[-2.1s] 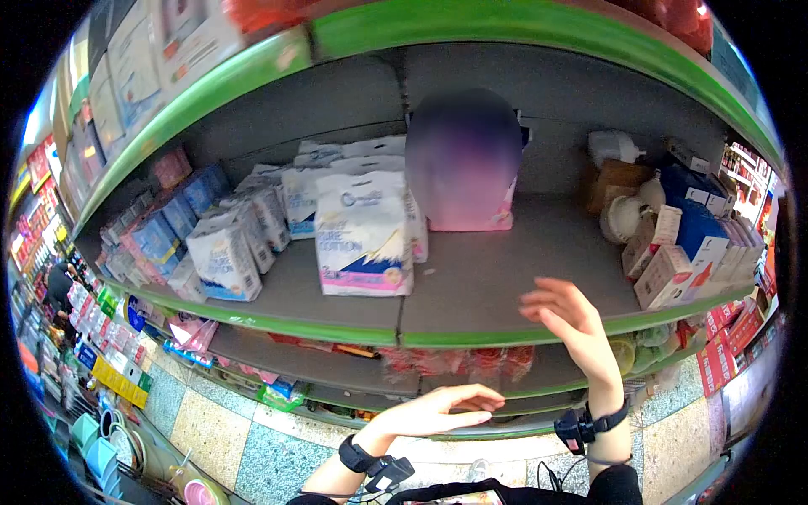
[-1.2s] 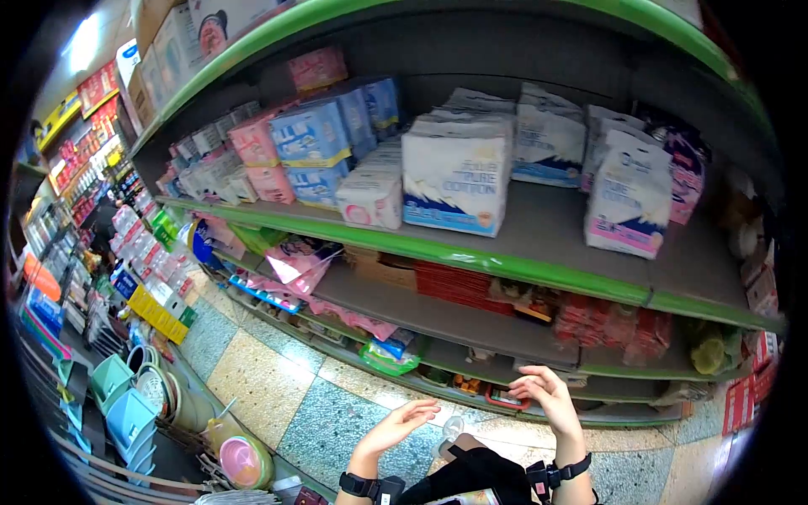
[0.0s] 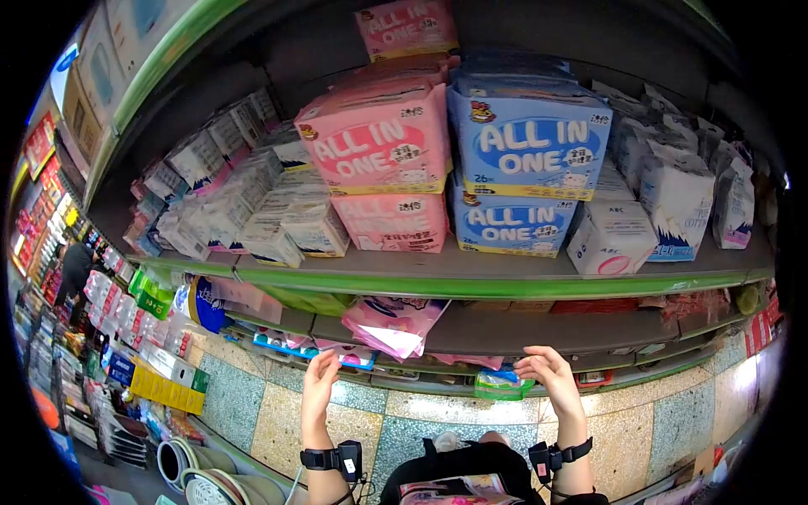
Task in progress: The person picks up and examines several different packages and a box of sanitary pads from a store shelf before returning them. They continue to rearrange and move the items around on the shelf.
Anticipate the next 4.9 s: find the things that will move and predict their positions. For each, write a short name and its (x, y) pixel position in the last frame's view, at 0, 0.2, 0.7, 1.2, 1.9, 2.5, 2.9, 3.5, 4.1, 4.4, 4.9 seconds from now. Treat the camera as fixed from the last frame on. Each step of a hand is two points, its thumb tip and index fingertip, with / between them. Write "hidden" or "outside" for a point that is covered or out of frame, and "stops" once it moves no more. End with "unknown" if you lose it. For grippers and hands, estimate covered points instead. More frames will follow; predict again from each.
pink and navy M-L sanitary pants pack: (394, 324) (394, 324) (394, 324) (392, 335) (399, 362) (489, 458) (558, 470) (674, 432) (761, 378) hidden (778, 224)
left hand: (337, 358)/(334, 349) (332, 360)/(325, 349) (321, 318)/(321, 321) (358, 313)/(369, 316) (355, 364)/(369, 360) (424, 473)/(440, 440) (504, 481)/(517, 440) (653, 431)/(655, 406) (754, 380)/(749, 363) unknown
right hand: (533, 357)/(526, 348) (517, 365)/(511, 358) (457, 341)/(459, 343) (432, 316)/(425, 317) (436, 367)/(431, 366) (530, 484)/(518, 472) (584, 500)/(573, 483) (682, 470)/(675, 453) unknown

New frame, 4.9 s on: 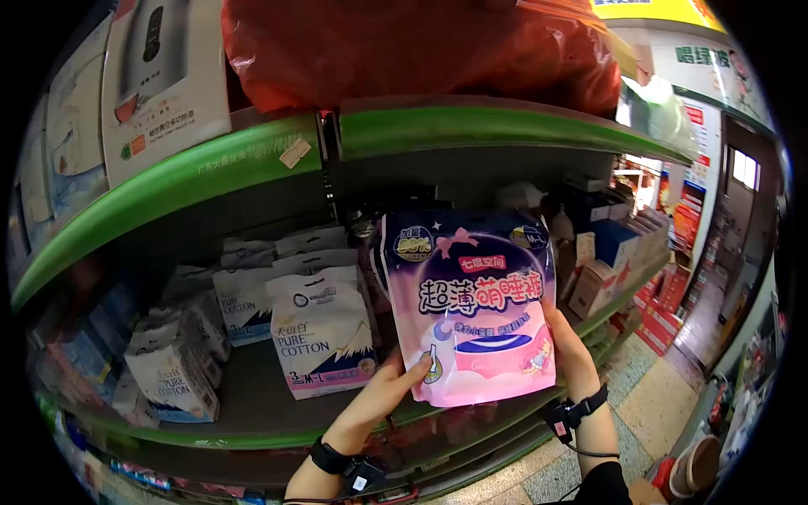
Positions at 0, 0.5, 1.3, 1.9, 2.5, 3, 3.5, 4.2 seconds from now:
pink and navy M-L sanitary pants pack: (472, 307) (462, 312) (523, 295) (521, 292) (519, 291) (494, 288) (433, 292) (433, 287)
pink and navy sanitary pants pack: hidden (424, 242) (417, 262) (421, 276) (404, 266) (416, 213) stops
left hand: (427, 356)/(429, 341) (394, 307)/(411, 303) (385, 280)/(379, 272) (454, 318)/(459, 273) (407, 309)/(420, 251) (429, 306)/(416, 273) (436, 355)/(458, 311) (380, 387)/(361, 379)
right hand: (542, 295)/(517, 297) (515, 279)/(500, 283) (580, 274)/(565, 273) (580, 271)/(565, 271) (576, 272)/(562, 272) (553, 263)/(535, 265) (486, 285)/(485, 289) (521, 317)/(516, 315)

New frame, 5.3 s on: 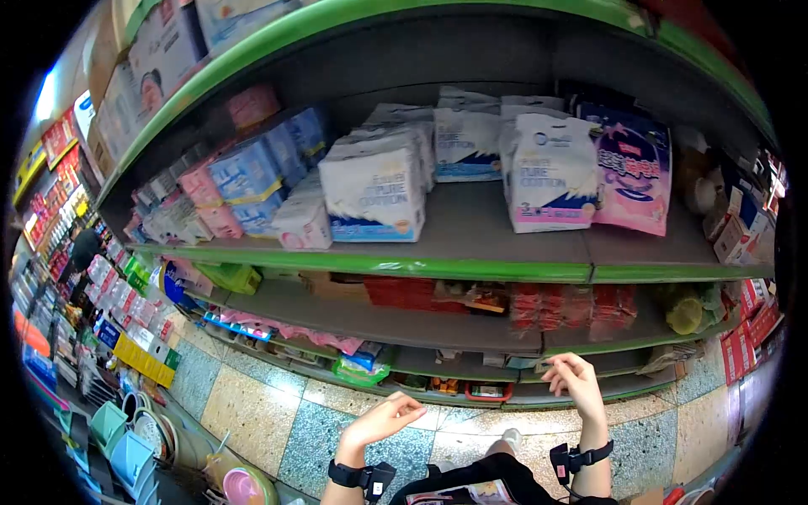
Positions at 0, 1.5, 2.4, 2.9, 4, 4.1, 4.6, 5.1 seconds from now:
left hand: (423, 412)/(420, 408) (231, 319)/(238, 322) (168, 273)/(169, 274) (175, 253)/(178, 255) (159, 273)/(164, 272) (158, 276)/(165, 275) (158, 276)/(165, 275) (156, 285)/(163, 282)
right hand: (558, 359)/(548, 360) (265, 291)/(266, 295) (190, 284)/(195, 287) (185, 263)/(190, 263) (176, 270)/(185, 270) (174, 274)/(184, 274) (179, 274)/(196, 279) (173, 289)/(182, 282)

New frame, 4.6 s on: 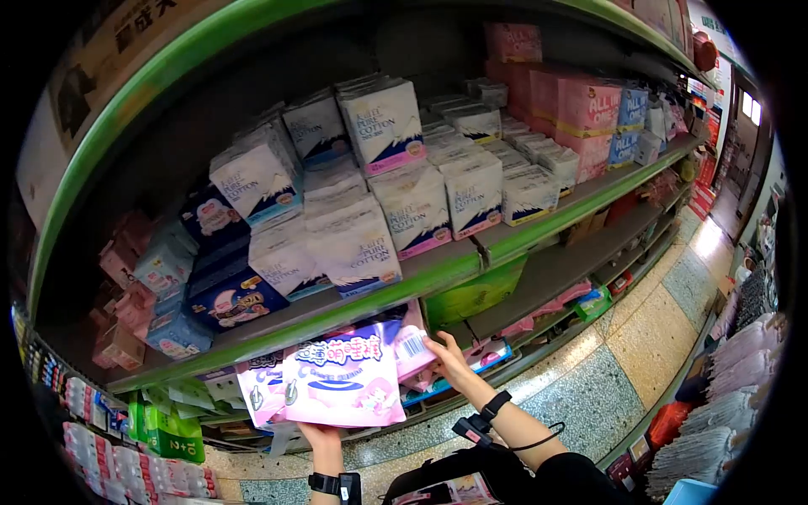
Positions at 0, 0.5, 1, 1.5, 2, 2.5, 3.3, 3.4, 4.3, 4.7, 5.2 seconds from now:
pink and purple pack with pants picture: (410, 341) (413, 326) (480, 355) (610, 349) (687, 338) (730, 284) (729, 209) (725, 201) (708, 158) (690, 117) (679, 118)
pair of pink and navy XL sanitary pants packs: (323, 379) (343, 393) hidden hidden hidden hidden hidden hidden hidden hidden hidden
left hand: (292, 402)/(302, 390) (306, 421)/(315, 405) unknown
right hand: (426, 336)/(436, 330) (418, 378)/(410, 356) (507, 412)/(496, 386) (614, 401)/(606, 385) (675, 384)/(675, 371) (721, 323)/(720, 315) (734, 238)/(728, 231) (732, 230)/(724, 223) (718, 178)/(711, 170) (701, 131)/(694, 126) (692, 132)/(685, 126)

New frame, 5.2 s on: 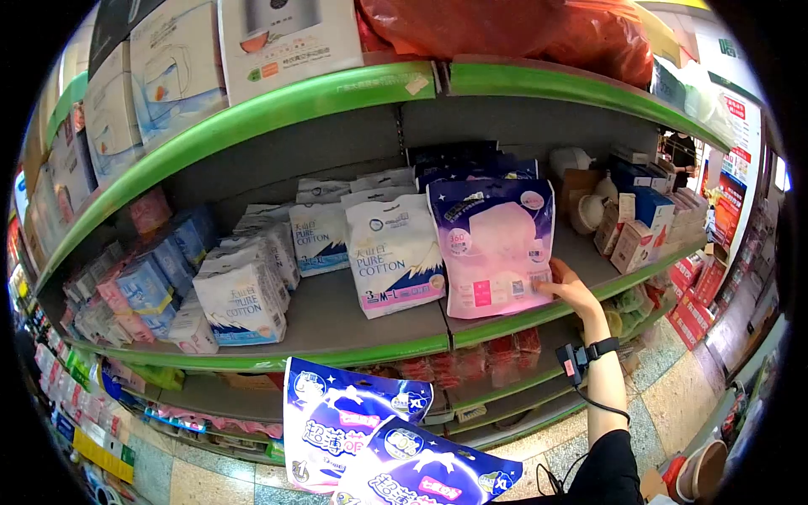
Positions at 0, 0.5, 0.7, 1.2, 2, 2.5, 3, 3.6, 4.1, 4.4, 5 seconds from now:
white and blue Pure Cotton pack: (321, 237) (321, 237) (321, 237) (321, 237) (321, 237) (321, 237) (321, 237) (321, 237) (326, 236) (300, 197) (242, 198)
right hand: (536, 284)/(539, 259) (538, 455)/(510, 438) (538, 482)/(514, 467) (545, 398)/(528, 397) (526, 323)/(519, 322) (507, 348)/(513, 340) (371, 344)/(377, 333) (296, 207)/(299, 189) (328, 211)/(329, 201) (315, 169)/(314, 160) (268, 158)/(270, 145)

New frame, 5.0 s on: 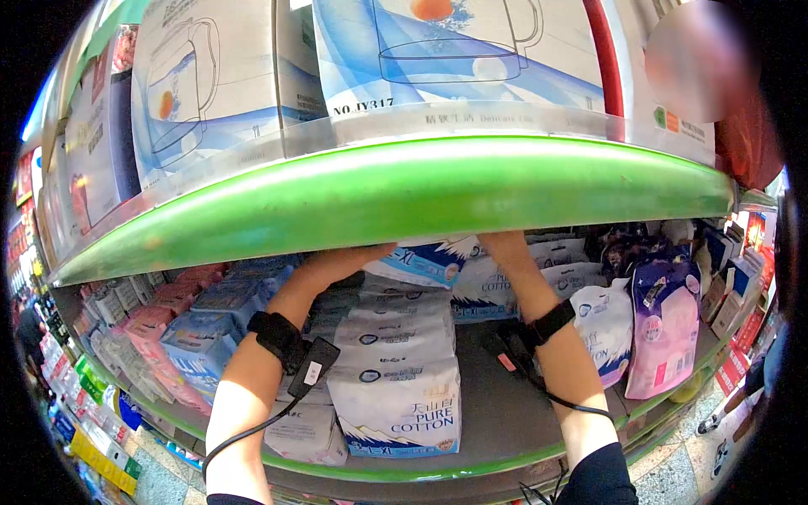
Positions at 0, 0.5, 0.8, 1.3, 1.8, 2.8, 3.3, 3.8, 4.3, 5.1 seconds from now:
white and blue Pure Cotton pack: (484, 288) (484, 288) (484, 288) (484, 288) (479, 281) (409, 274) (399, 277) (404, 250) (424, 247) (424, 247)
left hand: (395, 248)/(377, 213) (378, 263)/(383, 250) (375, 272)/(381, 260) (382, 266)/(387, 249) (406, 274)/(410, 255) (389, 271)/(381, 235) (370, 261)/(357, 237) (390, 279)/(355, 222) (590, 345)/(540, 303) (546, 297)/(536, 298)
right hand: (466, 206)/(467, 188) (441, 251)/(452, 233) (447, 275)/(457, 254) (477, 276)/(482, 254) (491, 278)/(485, 255) (429, 223)/(429, 206) (416, 258)/(428, 243) (470, 259)/(482, 248) (629, 313)/(629, 293) (617, 368)/(638, 327)

